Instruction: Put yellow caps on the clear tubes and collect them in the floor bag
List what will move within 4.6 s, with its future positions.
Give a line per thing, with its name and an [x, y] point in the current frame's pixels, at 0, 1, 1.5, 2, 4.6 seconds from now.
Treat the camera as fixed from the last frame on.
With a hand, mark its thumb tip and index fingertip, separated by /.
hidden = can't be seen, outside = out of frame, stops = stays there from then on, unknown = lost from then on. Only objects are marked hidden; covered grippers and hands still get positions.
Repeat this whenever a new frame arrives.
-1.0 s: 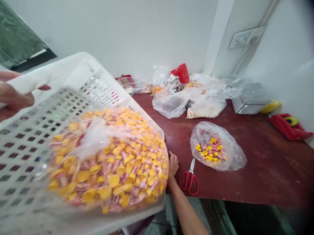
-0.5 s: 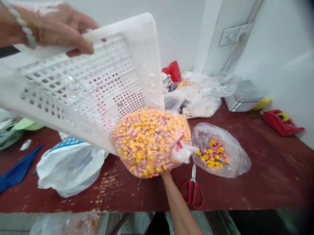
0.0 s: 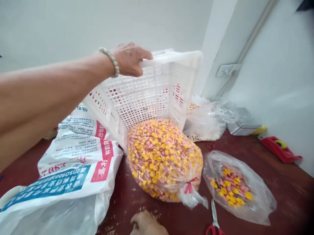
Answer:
white plastic crate: [145, 98] [143, 93] [137, 109] [121, 151] [121, 151]
large clear bag of yellow caps: [164, 160] [161, 166] [155, 156] [160, 143] [160, 143]
red tie string: [189, 185] [181, 211] [151, 206] stops
left hand: [143, 68]/[150, 63] [94, 66]/[85, 65] unknown
right hand: [132, 226]/[130, 213] [170, 162]/[167, 161] [151, 159]/[151, 158] outside unknown

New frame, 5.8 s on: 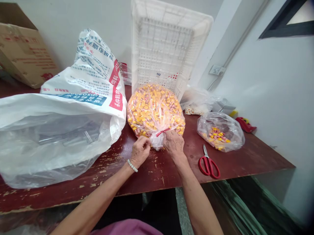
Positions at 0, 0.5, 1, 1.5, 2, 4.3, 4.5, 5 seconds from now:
red tie string: [162, 132] [169, 138] [164, 145] [164, 147] [159, 146] [165, 149] [156, 161] [217, 124]
right hand: [165, 134]/[164, 136] [180, 148]/[176, 153] [162, 137]/[160, 137] [161, 145]/[162, 144] [162, 138]/[160, 137] [171, 159]/[169, 155] [155, 159]/[154, 163] [221, 126]/[213, 127]

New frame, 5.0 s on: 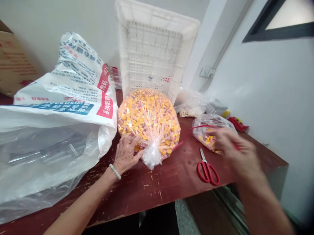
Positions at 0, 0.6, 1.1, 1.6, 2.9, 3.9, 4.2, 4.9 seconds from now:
large clear bag of yellow caps: [149, 124] [148, 125] [148, 124] hidden [145, 135] [134, 138] stops
red tie string: [211, 129] [247, 123] hidden hidden hidden hidden hidden hidden
clear tube: hidden hidden hidden hidden hidden [74, 149] [62, 172] [87, 159]
left hand: [141, 149]/[139, 137] [128, 141]/[131, 137] [141, 158]/[140, 146] [119, 155]/[123, 154] [134, 172]/[134, 171] [77, 147]/[72, 149] [71, 168]/[73, 161] [93, 160]/[96, 155]
right hand: [216, 132]/[208, 133] [212, 126]/[212, 121] [164, 142]/[163, 141] unknown

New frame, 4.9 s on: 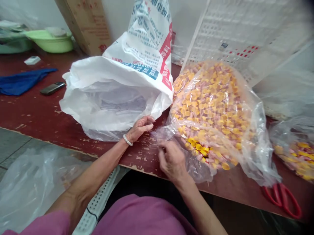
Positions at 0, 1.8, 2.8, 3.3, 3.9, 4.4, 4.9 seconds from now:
clear bag of capped tubes: [44, 183] [44, 183] [58, 186] [64, 188] [67, 195] stops
clear tube: [150, 124] [93, 182] hidden hidden hidden hidden hidden
yellow cap with pink stem: [159, 147] [99, 174] hidden hidden hidden hidden hidden
clear tube: hidden hidden hidden hidden hidden [129, 118] [140, 143]
left hand: [155, 128]/[156, 124] [100, 164]/[107, 166] unknown
right hand: [164, 147]/[159, 145] [110, 188]/[106, 168] [128, 123]/[129, 117] [138, 133]/[137, 129] [185, 155]/[183, 151] [195, 158]/[195, 157] [202, 165]/[199, 162]

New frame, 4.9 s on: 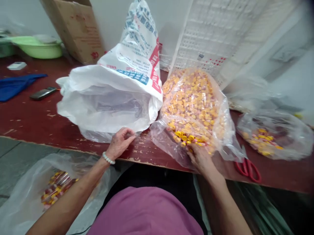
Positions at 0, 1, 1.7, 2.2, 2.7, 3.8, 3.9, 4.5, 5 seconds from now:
clear tube: [136, 135] [174, 158] [161, 157] [120, 115] hidden [140, 144] [136, 145] hidden hidden
yellow cap with pink stem: hidden [183, 154] [163, 154] [123, 112] [139, 113] [140, 138] [136, 139] hidden hidden
yellow cap with pink stem: hidden hidden hidden hidden [196, 145] [148, 140] [145, 140] hidden hidden
left hand: [135, 137]/[134, 136] [175, 170]/[176, 167] [168, 147]/[169, 156] [129, 113]/[129, 113] [138, 111]/[141, 112] [151, 145]/[151, 143] [147, 145]/[147, 141] unknown
right hand: [189, 150]/[187, 149] [186, 155]/[186, 156] [183, 153]/[181, 149] [187, 143]/[187, 142] [192, 145]/[195, 142] [143, 157]/[147, 139] [143, 158]/[149, 137] [181, 139]/[187, 136] [186, 138]/[189, 139]

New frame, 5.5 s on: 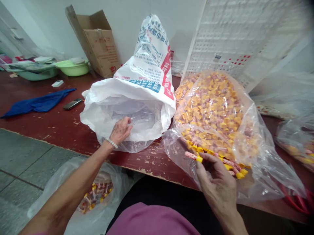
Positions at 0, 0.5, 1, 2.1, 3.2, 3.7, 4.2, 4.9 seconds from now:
clear tube: [130, 123] [151, 164] [125, 136] [125, 138] [151, 177] [76, 183] hidden hidden
yellow cap with pink stem: hidden [156, 161] [126, 132] [129, 136] [153, 170] [77, 179] hidden hidden
clear tube: hidden hidden hidden hidden [159, 179] [84, 180] hidden hidden
yellow cap with pink stem: hidden hidden hidden hidden [163, 172] [85, 175] hidden hidden
left hand: [132, 127]/[133, 124] [154, 157]/[156, 162] [130, 126]/[132, 129] [132, 136]/[131, 133] [168, 180]/[167, 173] [94, 175]/[91, 170] unknown

